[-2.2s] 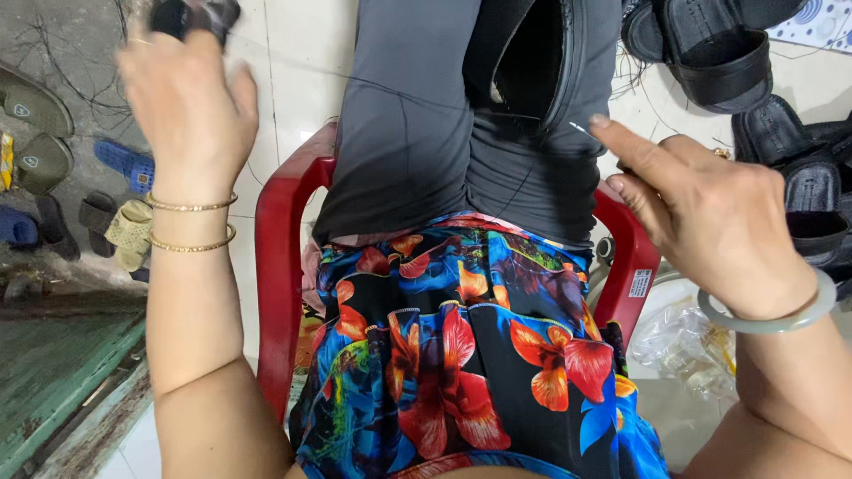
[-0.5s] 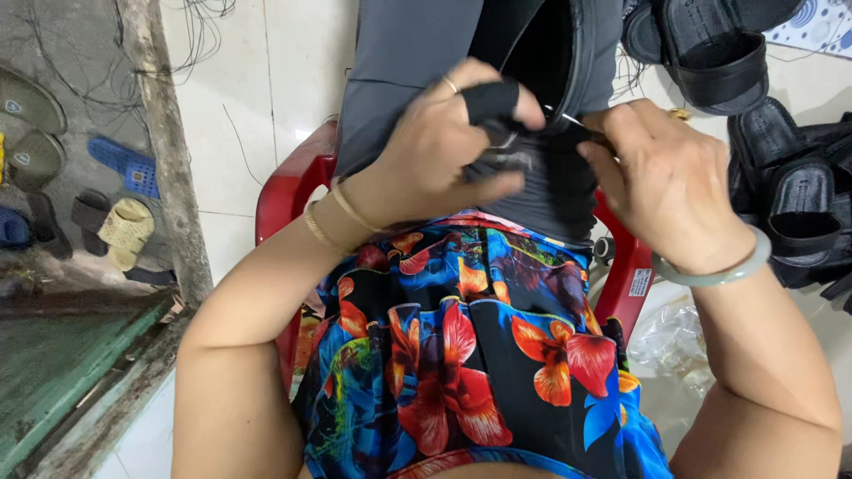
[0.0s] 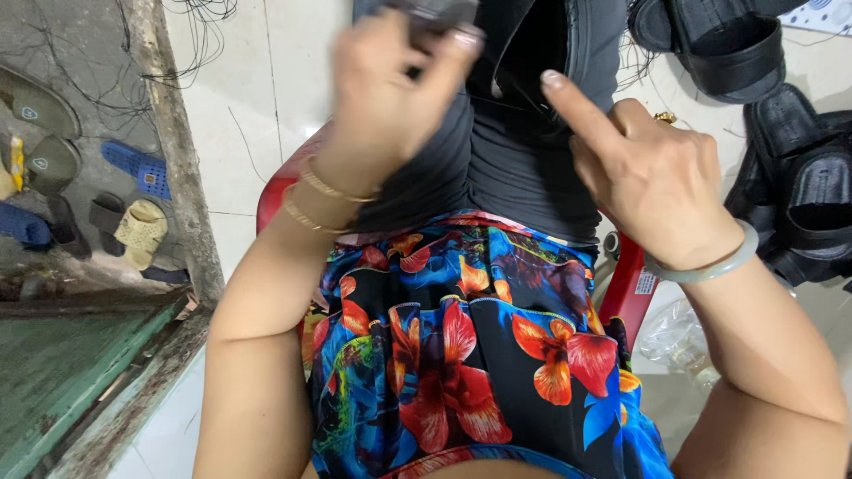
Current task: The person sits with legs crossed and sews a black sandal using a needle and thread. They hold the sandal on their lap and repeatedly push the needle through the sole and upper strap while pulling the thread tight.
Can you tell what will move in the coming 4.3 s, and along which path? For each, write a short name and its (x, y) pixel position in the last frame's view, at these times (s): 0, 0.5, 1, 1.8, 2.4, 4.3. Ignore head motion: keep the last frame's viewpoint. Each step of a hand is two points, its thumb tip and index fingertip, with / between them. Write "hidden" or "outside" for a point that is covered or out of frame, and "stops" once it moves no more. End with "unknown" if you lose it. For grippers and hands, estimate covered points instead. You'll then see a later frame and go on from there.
black slide sandal: (537, 51) (537, 51) (544, 40) (532, 36) (532, 36) (535, 22)
wooden-handled stitching needle (awl): (592, 136) (587, 125) (624, 144) (664, 154) (614, 142) (624, 16)
black sewing thread: (490, 72) (530, 105) (530, 117) (503, 61) (527, 83) (495, 93)
left hand: (461, 37)/(445, 36) (520, 184)/(527, 149) (534, 146)/(507, 110) unknown
right hand: (587, 140)/(559, 78) (575, 135)/(571, 76) (621, 161)/(589, 96) (603, 171)/(648, 136) (622, 112)/(615, 118) (553, 26)/outside

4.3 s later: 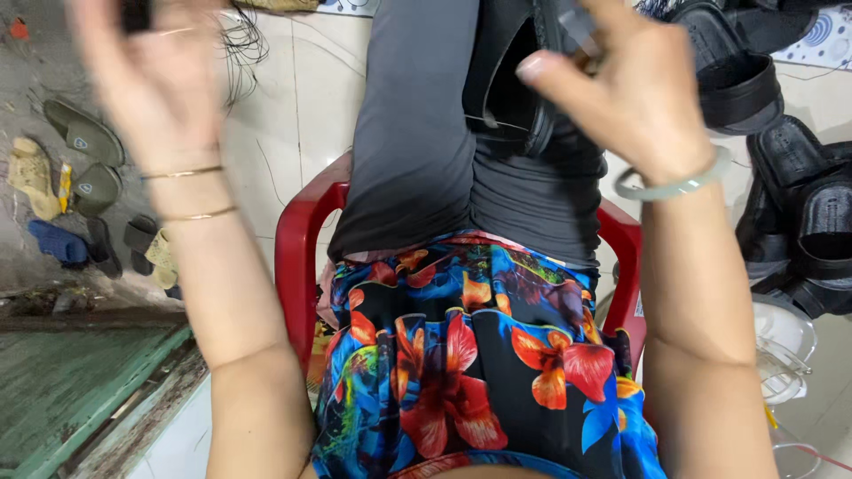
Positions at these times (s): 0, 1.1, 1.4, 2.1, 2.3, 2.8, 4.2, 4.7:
black slide sandal: (514, 60) (524, 82) (523, 89) (523, 84) (515, 87) (515, 87) (518, 80) (522, 85)
wooden-handled stitching needle (awl): (591, 53) (592, 176) (592, 176) (576, 158) (579, 159) (596, 172) (605, 155) (595, 150)
black sewing thread: (486, 121) (369, 128) (369, 128) (369, 128) (394, 124) (400, 126) (566, 139) (562, 136)
left hand: outside (529, 179)/(545, 70) (531, 177)/(546, 71) (530, 184)/(526, 97) (493, 173)/(477, 170) (516, 156)/(521, 104) (554, 130)/(529, 87) (555, 117)/(529, 87)
right hand: (530, 63)/(561, 6) (589, 186)/(565, 146) (595, 184)/(566, 144) (562, 171)/(575, 154) (564, 164)/(592, 161) (588, 184)/(562, 122) (591, 135)/(587, 153) (582, 131)/(576, 146)

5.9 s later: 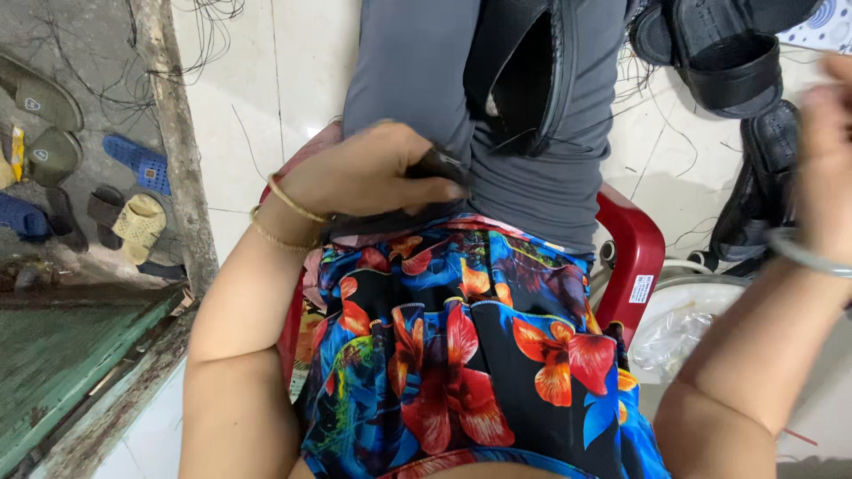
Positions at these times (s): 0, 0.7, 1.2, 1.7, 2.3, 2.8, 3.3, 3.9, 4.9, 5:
black slide sandal: (522, 64) (522, 64) (522, 64) (543, 68) (541, 76) (531, 67) (536, 60) (525, 65) stops
wooden-handled stitching needle (awl): hidden (712, 174) (614, 149) (636, 149) (586, 158) (600, 165) (615, 173) (650, 222) (756, 136) (624, 163)
black sewing thread: (522, 137) (498, 108) (436, 95) (378, 83) (378, 83) (429, 98) (535, 136) (505, 89) (514, 147) (549, 149)
left hand: (457, 179)/(441, 176) (477, 51)/(457, 65) unknown

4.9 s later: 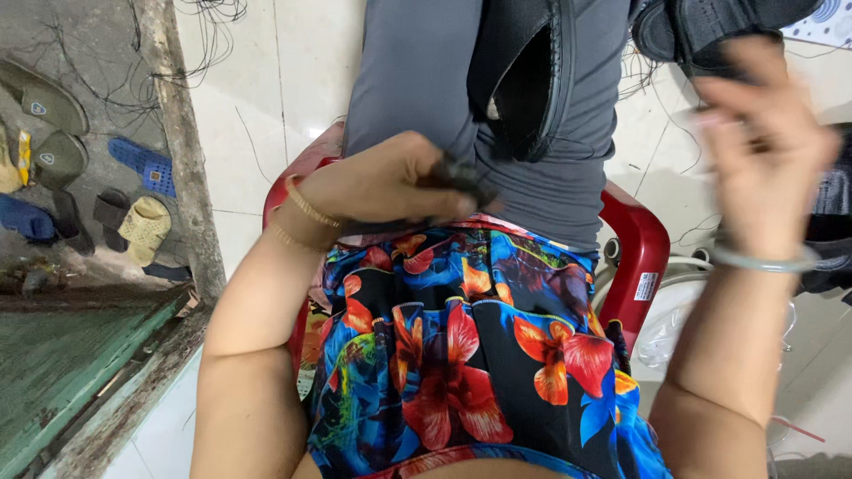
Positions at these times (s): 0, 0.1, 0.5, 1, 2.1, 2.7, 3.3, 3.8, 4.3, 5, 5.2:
black slide sandal: (522, 69) (522, 69) (522, 69) (522, 69) (537, 62) (530, 67) (530, 67) (539, 71) (525, 74) (526, 59) (525, 66)
wooden-handled stitching needle (awl): (752, 136) (621, 164) (618, 190) (627, 139) (587, 136) (583, 138) (579, 143) (689, 192) (631, 145) (601, 129) (594, 151)
black sewing thread: (513, 149) (547, 150) (494, 119) (490, 103) (391, 77) (505, 126) (536, 136) (610, 153) (515, 92) (577, 105) (561, 110)
left hand: (468, 197)/(436, 183) (470, 130)/(505, 122) outside/(361, 19) (308, 15)/(306, 6) (547, 166)/(505, 97) (467, 139)/(427, 151) (533, 146)/(518, 123) (553, 121)/(513, 134) (475, 66)/(421, 85) (532, 120)/(492, 124) (505, 131)/(462, 138)
right hand: (698, 117)/(704, 90) (600, 148)/(598, 116) (649, 143)/(640, 192) (629, 155)/(615, 105) (577, 153)/(587, 118) (588, 148)/(579, 104) (581, 155)/(574, 112) (703, 223)/(682, 176) (609, 153)/(609, 137) (619, 77)/(615, 107) (605, 116)/(583, 127)

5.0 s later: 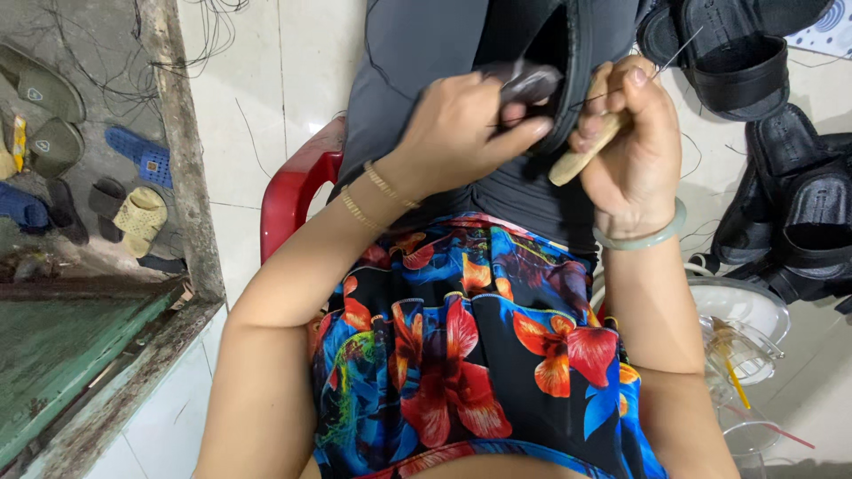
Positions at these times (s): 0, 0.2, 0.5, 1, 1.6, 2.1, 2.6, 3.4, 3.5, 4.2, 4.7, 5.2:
black slide sandal: (535, 53) (535, 60) (535, 60) (535, 60) (535, 60) (535, 50) (532, 79) (530, 80) (530, 81) (528, 71) (528, 71) (535, 77)
wooden-handled stitching needle (awl): (607, 128) (599, 150) (723, 118) (636, 121) (574, 130) (644, 48) (599, 109) (596, 168) (598, 166) (591, 150) (578, 154) (681, 232)
black sewing thread: (583, 102) (568, 108) (596, 95) (539, 106) (507, 70) (444, 107) (396, 135) (379, 91) (379, 91) (532, 133) (532, 144) (600, 161)
left hand: (538, 117)/(497, 120) (510, 127)/(467, 133) (530, 101)/(526, 108) (498, 93)/(446, 107) outside/(487, 11) (487, 107)/(499, 119) (485, 188)/(452, 182) (535, 173)/(559, 75) (536, 172)/(562, 72) (524, 133)/(513, 120) (528, 155)/(520, 127) (544, 140)/(500, 143)
right hand: (627, 75)/(623, 106) (613, 114)/(590, 125) (678, 115)/(690, 49) (589, 101)/(593, 107) (543, 104)/(569, 143) (597, 34)/(599, 5) (555, 108)/(570, 55) (597, 174)/(570, 132) (597, 175)/(572, 133) (576, 166)/(596, 147) (571, 164)/(568, 119) (678, 222)/(650, 175)

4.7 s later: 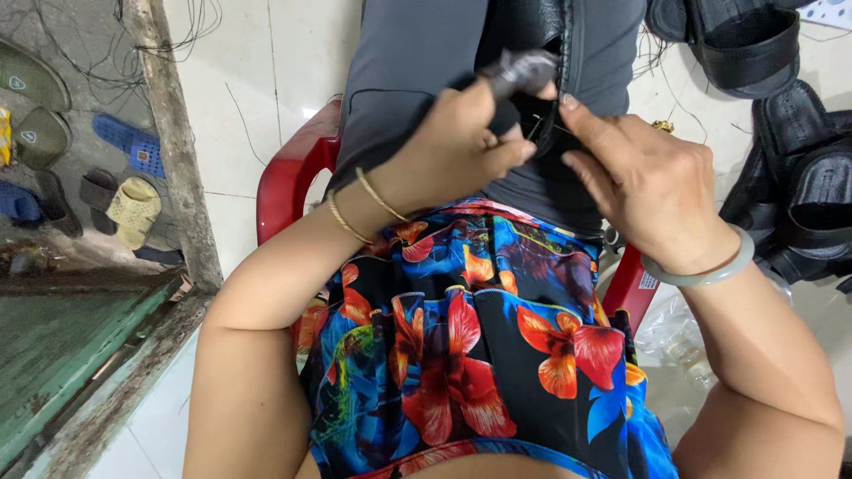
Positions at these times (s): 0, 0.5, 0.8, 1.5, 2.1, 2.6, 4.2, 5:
wooden-handled stitching needle (awl): (583, 141) (690, 222) (648, 206) (627, 129) (582, 178) (629, 126) (608, 132) (584, 117)
black sewing thread: (534, 130) (606, 147) (559, 153) (585, 108) (502, 64) (565, 115) (455, 97) (396, 33)
left hand: (530, 143)/(523, 113) (547, 126)/(501, 129) (479, 88)/(458, 108) (583, 74)/(525, 74) (561, 151)/(525, 159) (521, 120)/(482, 129) (455, 66)/(424, 27) (548, 153)/(529, 57)
right hand: (575, 152)/(573, 104) (686, 212)/(659, 162) (631, 209)/(607, 193) (598, 106)/(599, 123) (560, 187)/(549, 153) (590, 112)/(596, 87) (606, 148)/(581, 94) (574, 134)/(580, 111)

